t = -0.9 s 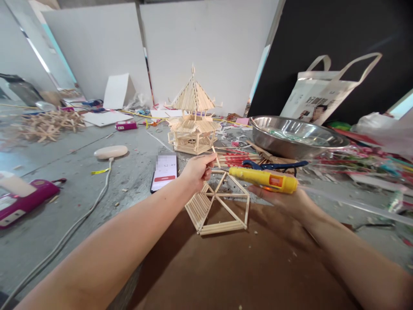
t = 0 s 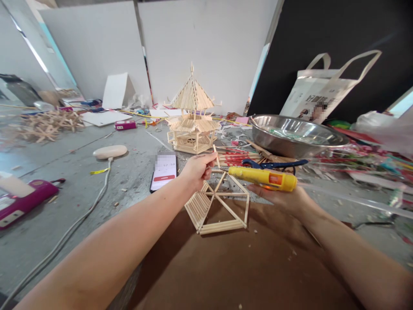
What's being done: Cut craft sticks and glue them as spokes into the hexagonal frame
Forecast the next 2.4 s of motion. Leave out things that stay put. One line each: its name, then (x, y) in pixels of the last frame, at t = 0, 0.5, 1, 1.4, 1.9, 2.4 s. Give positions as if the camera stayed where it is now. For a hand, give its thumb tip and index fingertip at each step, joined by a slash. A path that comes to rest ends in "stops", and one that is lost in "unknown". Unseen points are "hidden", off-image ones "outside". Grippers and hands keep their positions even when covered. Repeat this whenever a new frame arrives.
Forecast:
yellow hot glue gun: (267, 178) (268, 178) (285, 161) (281, 163) stops
short wooden stick: (217, 158) (219, 158) (229, 165) stops
left hand: (219, 154)/(214, 161) (221, 155)/(216, 163) (233, 166)/(229, 171) stops
right hand: (250, 188)/(250, 181) (251, 186)/(248, 174) (266, 168)/(273, 173) (263, 171)/(270, 175) stops

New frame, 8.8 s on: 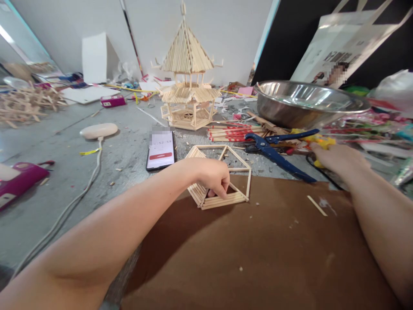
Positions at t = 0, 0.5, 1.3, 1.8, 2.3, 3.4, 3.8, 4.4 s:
yellow hot glue gun: (318, 140) (318, 141) (319, 141) (318, 141) (318, 140) (327, 141) stops
left hand: (226, 198)/(220, 198) (226, 198)/(222, 198) (225, 197)/(223, 198) (226, 198)/(223, 198) (240, 168)/(231, 174) (218, 132)/(218, 137) (222, 135)/(221, 139) (223, 135)/(223, 139)
right hand: (309, 143)/(326, 151) (308, 143)/(328, 151) (309, 143)/(328, 150) (309, 141)/(328, 150) (314, 139)/(332, 151) (259, 139)/(256, 140) (239, 144)/(240, 144) (240, 148)/(239, 147)

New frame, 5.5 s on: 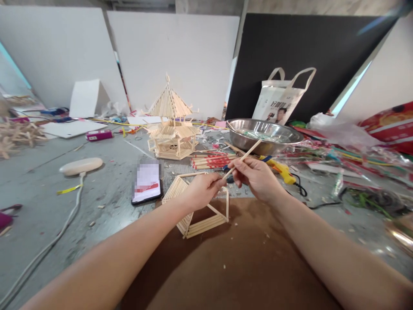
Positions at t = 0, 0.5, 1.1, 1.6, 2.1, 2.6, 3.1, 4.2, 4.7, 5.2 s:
long wooden stick: (242, 159) (274, 155) (228, 174) (259, 150) (221, 184) (215, 206) (215, 209) stops
left hand: (224, 181)/(220, 191) (224, 176)/(214, 190) (228, 175)/(226, 186) (218, 166)/(220, 175) (216, 175)/(214, 181) (212, 210)/(209, 211) (211, 214)/(210, 215) (209, 216)/(206, 217) stops
right hand: (235, 160)/(232, 166) (276, 138)/(271, 151) (221, 187)/(216, 176) (250, 158)/(251, 162) (229, 181)/(231, 184) (225, 200)/(226, 204) (227, 206)/(226, 209) (224, 210)/(223, 213) stops

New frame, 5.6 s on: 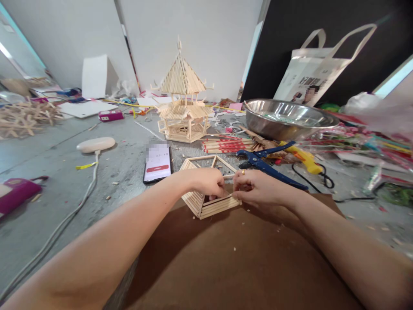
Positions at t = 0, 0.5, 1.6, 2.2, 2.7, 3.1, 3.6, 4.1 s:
long wooden stick: (228, 196) (233, 185) (233, 146) (237, 146) stops
left hand: (224, 196)/(216, 200) (229, 187)/(222, 192) (223, 153)/(217, 161) (224, 154)/(220, 162) stops
right hand: (235, 194)/(238, 197) (236, 185)/(239, 188) (263, 154)/(256, 150) (261, 156)/(252, 149) (264, 156)/(257, 153) (261, 155)/(252, 152) (265, 151)/(259, 151) (260, 160)/(258, 164)

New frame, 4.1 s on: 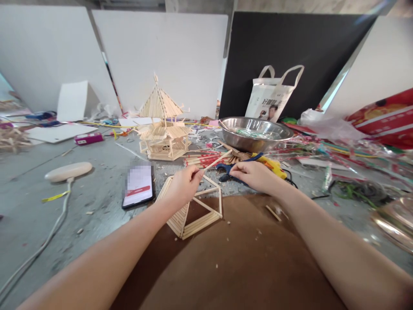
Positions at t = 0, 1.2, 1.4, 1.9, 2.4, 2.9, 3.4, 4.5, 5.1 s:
long wooden stick: (214, 164) (210, 159) (207, 155) (201, 152) (205, 155) (207, 146) (221, 156) stops
blue cutting pliers: (228, 171) (231, 170) (236, 159) (249, 143) (249, 144) (233, 158) (218, 173) (218, 176) (219, 176)
left hand: (203, 172)/(200, 179) (201, 169)/(199, 177) (198, 166)/(197, 174) (195, 165)/(196, 171) (200, 167)/(201, 176) (197, 162)/(198, 170) (208, 172)/(211, 177) (209, 173)/(213, 178) (209, 176)/(213, 181)
right hand: (232, 173)/(232, 177) (241, 178)/(244, 175) (239, 168)/(243, 162) (239, 161)/(250, 166) (241, 176)/(239, 171) (235, 173)/(231, 154) (227, 186)/(217, 169) (226, 187)/(219, 179) (224, 188)/(219, 179)

